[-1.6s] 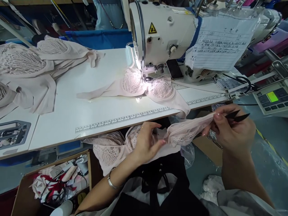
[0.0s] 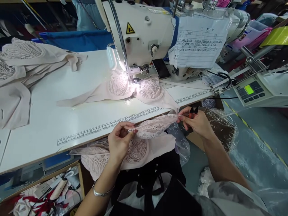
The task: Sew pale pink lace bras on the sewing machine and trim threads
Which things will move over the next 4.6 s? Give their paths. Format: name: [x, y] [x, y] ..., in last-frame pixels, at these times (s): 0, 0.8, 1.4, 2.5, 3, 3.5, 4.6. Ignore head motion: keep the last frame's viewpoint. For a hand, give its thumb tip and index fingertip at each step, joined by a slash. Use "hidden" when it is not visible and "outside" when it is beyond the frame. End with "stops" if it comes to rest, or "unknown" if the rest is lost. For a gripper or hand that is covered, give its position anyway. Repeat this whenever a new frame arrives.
pale pink lace bra: [140, 133] [137, 135] [130, 143] [129, 142] [129, 142] [128, 142] [112, 165]
black and orange thread snips: [194, 112] [194, 109] [181, 122] [172, 124] [172, 125] [175, 130] [156, 138]
left hand: [137, 129]/[132, 125] [137, 128]/[133, 123] [162, 132]/[165, 129] [166, 127]/[167, 128] [165, 127]/[167, 129] [161, 122]/[161, 123] unknown
right hand: [178, 115]/[179, 116] [178, 115]/[183, 117] [169, 129]/[176, 130] [166, 124]/[166, 125] [162, 127]/[168, 128] [167, 133]/[166, 133] [150, 140]/[155, 143]

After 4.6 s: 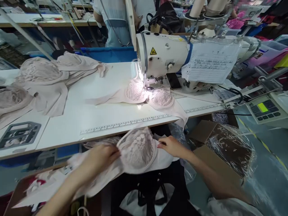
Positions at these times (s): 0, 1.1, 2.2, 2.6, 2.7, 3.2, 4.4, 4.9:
pale pink lace bra: [119, 161] [140, 169] [127, 133] stops
black and orange thread snips: [163, 143] [171, 145] [162, 91] [160, 95] [160, 96] [159, 96] [157, 97] [159, 94]
right hand: [157, 144]/[161, 148] [162, 145]/[167, 148] [160, 91]/[160, 92] unknown

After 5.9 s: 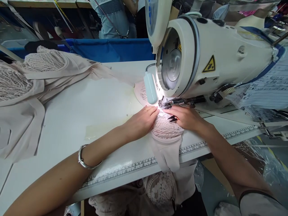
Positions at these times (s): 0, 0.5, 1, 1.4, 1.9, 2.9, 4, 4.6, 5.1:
pale pink lace bra: [159, 112] [156, 109] [153, 109] [145, 104] [144, 104] [142, 104] [141, 104] [138, 99] [134, 94]
black and orange thread snips: [174, 118] [174, 119] [177, 123] [174, 122] [175, 123] [177, 125] [180, 126] [177, 121] [177, 120]
left hand: [154, 118]/[161, 114] [161, 122]/[166, 118] [162, 121]/[163, 121] [156, 113]/[155, 116] [156, 120]/[143, 127] [156, 116]/[158, 119] [160, 125]/[166, 124] [154, 117]/[161, 116] [149, 110]/[158, 111]
right hand: [179, 116]/[162, 111] [176, 117]/[163, 113] [174, 114]/[166, 119] [176, 114]/[161, 116] [174, 115]/[161, 117] [171, 116]/[162, 119] [168, 119]/[169, 123] [178, 116]/[169, 121] [180, 115]/[170, 119]

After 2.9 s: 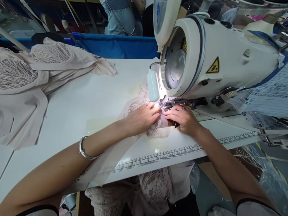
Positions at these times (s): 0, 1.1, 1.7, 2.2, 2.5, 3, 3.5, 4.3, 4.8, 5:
pale pink lace bra: [143, 102] [143, 101] [140, 97] [136, 91] [133, 87] stops
pale pink lace bra: [17, 79] [17, 79] [17, 79] [17, 79] [17, 79] outside outside hidden hidden [156, 174]
black and orange thread snips: [176, 125] [179, 126] [177, 122] [177, 120] [180, 120] [194, 128] [191, 136] [233, 162] [177, 164] [176, 158]
left hand: [156, 115]/[158, 118] [160, 124]/[166, 123] [154, 116]/[162, 115] [150, 108]/[159, 110] [145, 101]/[146, 98] [3, 87]/[1, 80] [30, 94]/[34, 90] unknown
right hand: [172, 116]/[162, 118] [168, 119]/[168, 123] [178, 116]/[169, 120] [180, 116]/[170, 119] [182, 116]/[167, 114] [198, 128]/[184, 125] [194, 135]/[179, 133] [193, 149]/[188, 161] [170, 158]/[166, 165] [167, 151]/[165, 159]

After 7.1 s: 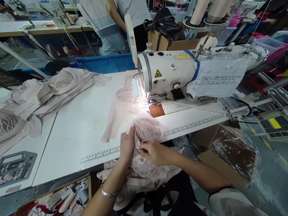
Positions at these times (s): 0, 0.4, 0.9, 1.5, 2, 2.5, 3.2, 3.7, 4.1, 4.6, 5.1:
pale pink lace bra: [142, 144] [142, 144] [139, 138] [161, 125] [159, 126] [160, 128] [160, 128] [160, 128] [159, 128] [156, 124] [154, 123]
black and orange thread snips: [144, 150] [143, 149] [150, 142] [154, 121] [156, 109] [154, 112] [153, 114] [153, 114] [155, 112] [152, 109] [162, 120]
left hand: [136, 123]/[131, 138] [133, 127]/[128, 143] [119, 114]/[108, 99] [156, 129]/[161, 120] [151, 117]/[150, 109] [152, 118]/[148, 113] [152, 118]/[149, 108] [151, 118]/[148, 107] [148, 118]/[152, 115] [146, 116]/[147, 113] [149, 118]/[151, 118]
right hand: [138, 152]/[149, 154] [139, 151]/[145, 153] [143, 143]/[152, 147] [163, 113]/[168, 116] [153, 109]/[156, 112] [153, 109]/[152, 110] [154, 111]/[150, 108] [154, 110]/[149, 107] [155, 110]/[149, 109] [152, 107]/[150, 110] [159, 117]/[161, 119]

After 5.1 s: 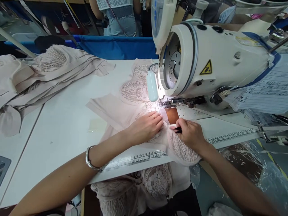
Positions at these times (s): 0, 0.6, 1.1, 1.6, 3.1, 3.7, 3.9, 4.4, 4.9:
pale pink lace bra: [135, 86] [135, 86] [135, 86] [135, 86] [135, 86] [91, 72] [78, 71] [69, 61] [114, 202]
pale pink lace bra: [166, 131] [166, 127] [166, 125] [167, 123] [163, 118] stops
black and orange thread snips: [178, 130] [172, 120] [172, 120] [177, 117] [175, 115] [157, 135] [129, 113] [129, 100] [148, 150]
left hand: [162, 126]/[163, 124] [163, 126]/[162, 121] [164, 129]/[163, 117] [165, 128]/[162, 117] [158, 114]/[159, 109] [47, 35]/[85, 43] outside/[59, 27] outside/[30, 5] unknown
right hand: [175, 125]/[175, 127] [174, 118]/[163, 110] [175, 116]/[162, 112] [172, 117]/[171, 112] [173, 112]/[166, 109] [147, 134]/[148, 146] [128, 102]/[127, 114] [129, 90]/[129, 97] [137, 156]/[147, 157]

